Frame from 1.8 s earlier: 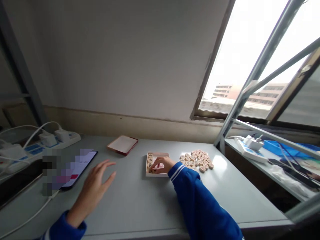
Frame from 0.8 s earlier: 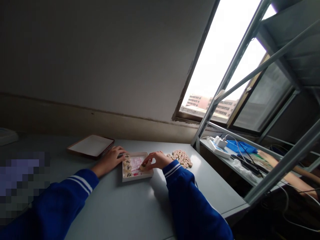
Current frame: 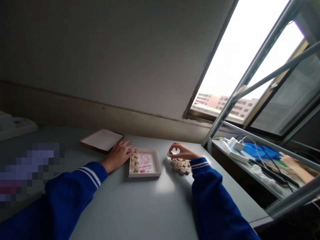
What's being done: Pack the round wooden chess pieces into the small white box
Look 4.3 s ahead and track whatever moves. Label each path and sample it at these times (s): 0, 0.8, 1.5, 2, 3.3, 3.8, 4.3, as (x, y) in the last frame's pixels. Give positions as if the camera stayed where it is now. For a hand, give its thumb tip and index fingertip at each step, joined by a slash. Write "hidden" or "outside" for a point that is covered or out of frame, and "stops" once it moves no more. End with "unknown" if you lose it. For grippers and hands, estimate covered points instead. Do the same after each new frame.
round wooden chess piece: (135, 152) (135, 152) (135, 152) (139, 158) hidden hidden hidden
round wooden chess piece: (135, 158) (135, 158) (135, 158) (135, 158) (141, 163) (176, 154) hidden
round wooden chess piece: (135, 164) (135, 164) (135, 164) (135, 164) (135, 164) (135, 164) (140, 169)
left hand: (132, 149)/(132, 146) (133, 150)/(133, 148) (135, 151)/(136, 151) stops
right hand: (168, 155)/(169, 151) (163, 154)/(162, 147) (155, 153)/(150, 149) (140, 162)/(140, 156) (139, 169)/(137, 163) (175, 158)/(172, 154) (137, 174)/(136, 168)

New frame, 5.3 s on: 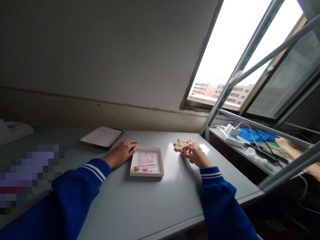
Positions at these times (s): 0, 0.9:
right hand: (184, 154)/(182, 151) (174, 151)/(172, 149)

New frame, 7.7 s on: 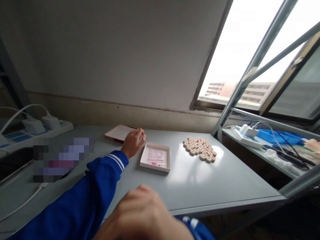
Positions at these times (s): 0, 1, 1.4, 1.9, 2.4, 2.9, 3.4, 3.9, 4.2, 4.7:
folded pink-printed chessboard sheet: (156, 157) (156, 157) (154, 154) (170, 137) (172, 143) (173, 144) (155, 150) stops
left hand: (145, 136)/(144, 136) (148, 140)/(155, 134) (148, 138)/(153, 132) (147, 138)/(150, 135) (147, 144)/(148, 138) (147, 144)/(148, 138) (153, 145)/(155, 134) (153, 145)/(156, 143) (152, 143)/(156, 141) (151, 140)/(158, 141)

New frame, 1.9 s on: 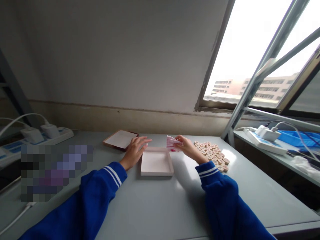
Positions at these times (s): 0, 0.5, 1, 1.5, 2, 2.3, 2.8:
folded pink-printed chessboard sheet: (173, 143) (177, 149) (177, 150) (156, 159) (154, 163) stops
left hand: (147, 145)/(151, 141) (149, 152)/(150, 145) (148, 152)/(149, 144) (154, 153)/(156, 140) (154, 154)/(158, 150) (152, 152)/(158, 148) (151, 149)/(160, 148)
right hand: (173, 145)/(173, 144) (178, 149)/(179, 141) (181, 145)/(179, 143) (162, 153)/(159, 147) (162, 156)/(158, 152) (162, 152)/(160, 150) (161, 150)/(159, 148)

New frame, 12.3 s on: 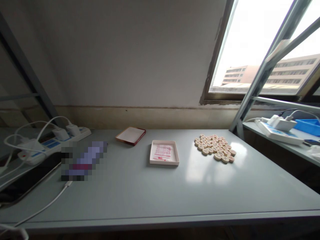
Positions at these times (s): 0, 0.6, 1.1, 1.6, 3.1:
round wooden chess piece: (197, 141) (197, 141) (197, 141) (195, 140) (161, 148)

